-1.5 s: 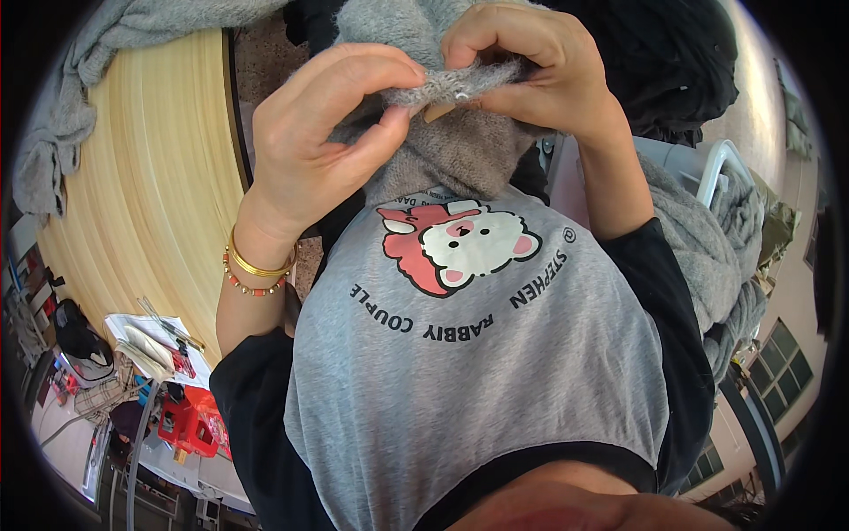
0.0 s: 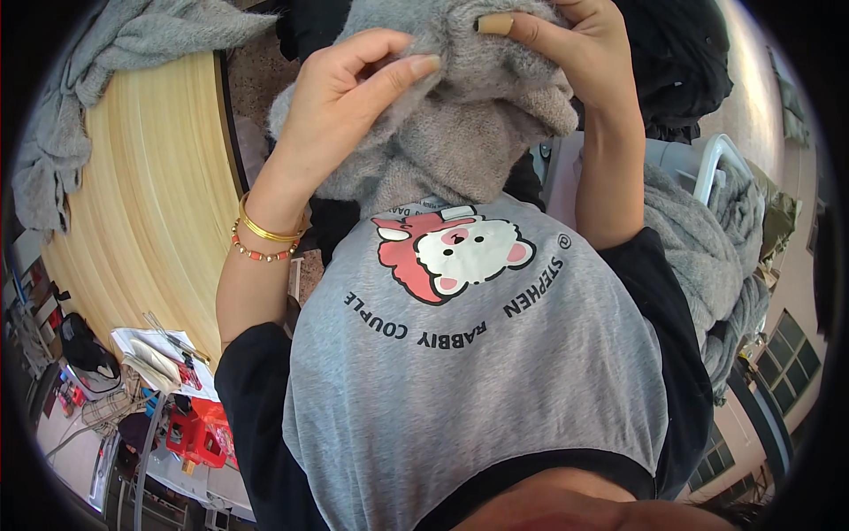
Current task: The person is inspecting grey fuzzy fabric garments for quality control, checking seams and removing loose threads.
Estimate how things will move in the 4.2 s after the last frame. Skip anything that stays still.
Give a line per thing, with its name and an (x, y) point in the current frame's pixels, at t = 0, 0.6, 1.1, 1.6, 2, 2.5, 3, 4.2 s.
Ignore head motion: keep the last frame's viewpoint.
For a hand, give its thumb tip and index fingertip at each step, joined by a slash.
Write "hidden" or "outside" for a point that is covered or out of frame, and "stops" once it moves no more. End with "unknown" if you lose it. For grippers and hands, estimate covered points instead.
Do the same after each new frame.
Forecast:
grey fuzzy knit cardigan: (444, 117) (440, 105) (448, 131) (445, 128) (446, 128) (436, 136) (439, 93) (449, 117)
left hand: (421, 67)/(419, 65) (350, 67)/(362, 64) (377, 44)/(389, 43) (354, 54)/(366, 45) (341, 49)/(353, 45) (367, 54)/(367, 45) (269, 15)/(293, 4) (410, 51)/(401, 16)
right hand: (495, 34)/(496, 10) (558, 12)/(556, 7) (426, 78)/(423, 55) (422, 76)/(424, 60) (421, 73)/(421, 60) (400, 78)/(393, 64) (491, 28)/outside (459, 59)/(442, 41)

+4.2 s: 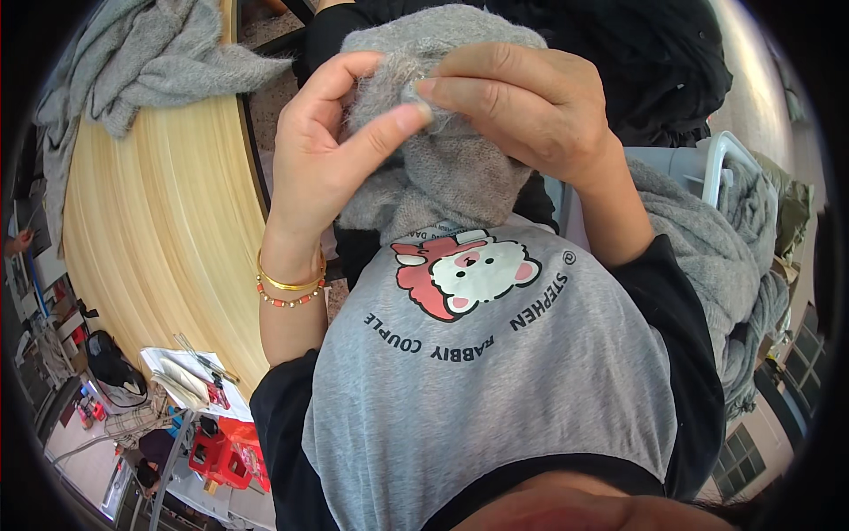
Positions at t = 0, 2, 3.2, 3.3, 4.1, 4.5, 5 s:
grey fuzzy knit cardigan: (448, 153) (433, 158) (431, 133) (428, 132) (438, 150) (438, 153) (437, 129)
left hand: (409, 97)/(399, 63) (394, 113)/(398, 103) (313, 94)/(328, 82) (320, 96)/(333, 82) (361, 78)/(376, 68) (387, 90)/(389, 76) (306, 72)/(315, 53)
right hand: (454, 98)/(434, 85) (451, 106)/(416, 85) (598, 85)/(579, 54) (613, 97)/(596, 59) (421, 101)/(413, 90) (419, 102)/(415, 92) (543, 67)/(530, 41)

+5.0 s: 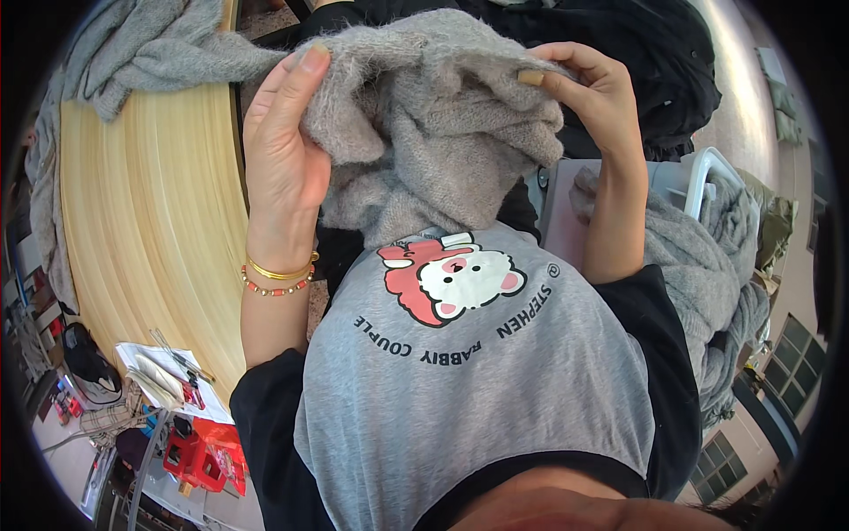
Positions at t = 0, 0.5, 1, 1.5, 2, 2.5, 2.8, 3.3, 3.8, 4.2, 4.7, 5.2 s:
grey fuzzy knit cardigan: (431, 130) (440, 171) (433, 159) (430, 169) (421, 164) (417, 163) (416, 164) (421, 169) (415, 136) (422, 140) (433, 138) (446, 163)
left hand: (307, 61)/(318, 44) (415, 91)/(422, 72) (404, 89)/(407, 70) (415, 116)/(403, 81) (386, 114)/(376, 93) (386, 122)/(382, 107) (382, 128)/(383, 111) (389, 127)/(384, 113) (391, 100)/(385, 82) (315, 105)/(320, 102) (326, 95)/(333, 85) (372, 72)/(365, 78)
right hand: (538, 77)/(527, 51) (469, 142)/(448, 115) (465, 110)/(442, 92) (454, 111)/(423, 94) (414, 98)/(387, 60) (423, 106)/(406, 86) (425, 111)/(404, 92) (442, 112)/(428, 94) (470, 71)/(443, 43) (521, 94)/(517, 93) (568, 75)/(559, 46) (402, 106)/(409, 96)

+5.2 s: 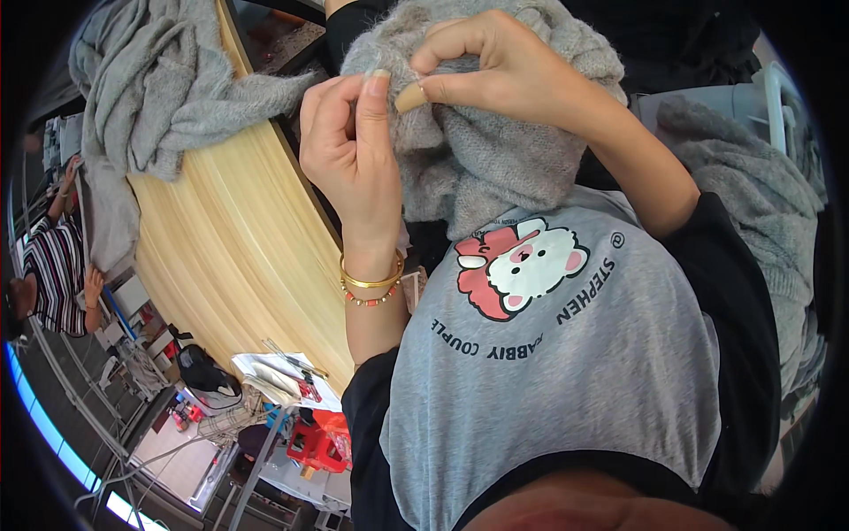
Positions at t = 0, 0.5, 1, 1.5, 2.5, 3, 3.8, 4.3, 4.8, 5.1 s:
grey fuzzy knit cardigan: (494, 143) (492, 135) (479, 86) (476, 141) (482, 124) (458, 129) (482, 140) (478, 145) (451, 131) (450, 131)
left hand: (379, 78)/(378, 83) (340, 89)/(374, 65) (245, 81)/(301, 19) (371, 78)/(375, 49) (411, 107)/(396, 92) (435, 114)/(432, 100) (447, 89)/(434, 76) (446, 87)/(434, 80) (407, 91)/(390, 86) (393, 101)/(381, 81)
right hand: (426, 97)/(432, 84) (432, 101)/(416, 92) outside (444, 94)/(415, 76) (457, 95)/(409, 74) (479, 91)/(452, 69) (487, 56)/(484, 35) (486, 50)/(480, 32) (458, 49)/(439, 41) (436, 74)/(414, 67)

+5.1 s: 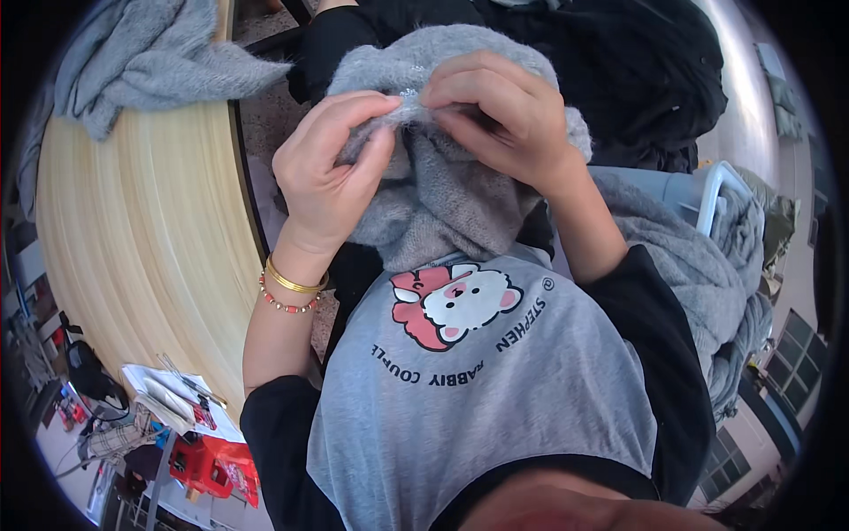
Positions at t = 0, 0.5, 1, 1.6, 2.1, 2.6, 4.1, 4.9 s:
grey fuzzy knit cardigan: (438, 175) (447, 185) (457, 182) (458, 148) (464, 104) hidden hidden hidden
grey fuzzy knit cardigan: (153, 60) (153, 60) (153, 60) (153, 60) (153, 60) (153, 60) hidden (195, 263)
left hand: (387, 125)/(389, 101) (391, 141)/(404, 125) (414, 129)/(427, 104) (397, 209)/(396, 207) (203, 113)/(196, 95) (141, 90)/(108, 94) unknown
right hand: (439, 113)/(430, 100) (443, 125)/(418, 105) (463, 133)/(458, 117) (470, 143)/(464, 92) outside unknown

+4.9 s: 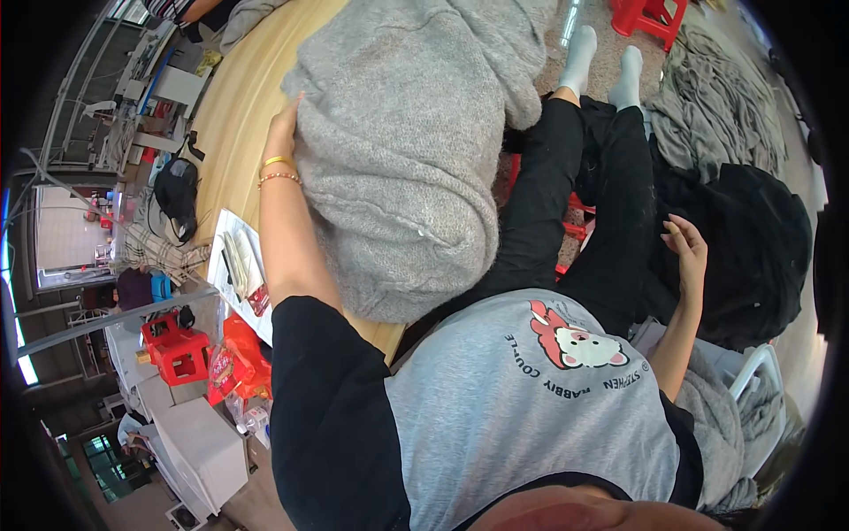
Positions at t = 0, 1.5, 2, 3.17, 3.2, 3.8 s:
grey fuzzy knit cardigan: (398, 186) (555, 210) (517, 214) (524, 215) (523, 215) (512, 211)
left hand: (296, 95)/(302, 109) (513, 173)/(508, 147) (389, 172)/(390, 156) (438, 157)/(439, 155) (443, 162)/(443, 158) (455, 181)/(453, 184)
right hand: (673, 226)/(670, 214) (679, 277)/(679, 277) (642, 281)/(648, 259) (658, 292)/(662, 276) (659, 294)/(662, 278) (709, 278)/(709, 270)

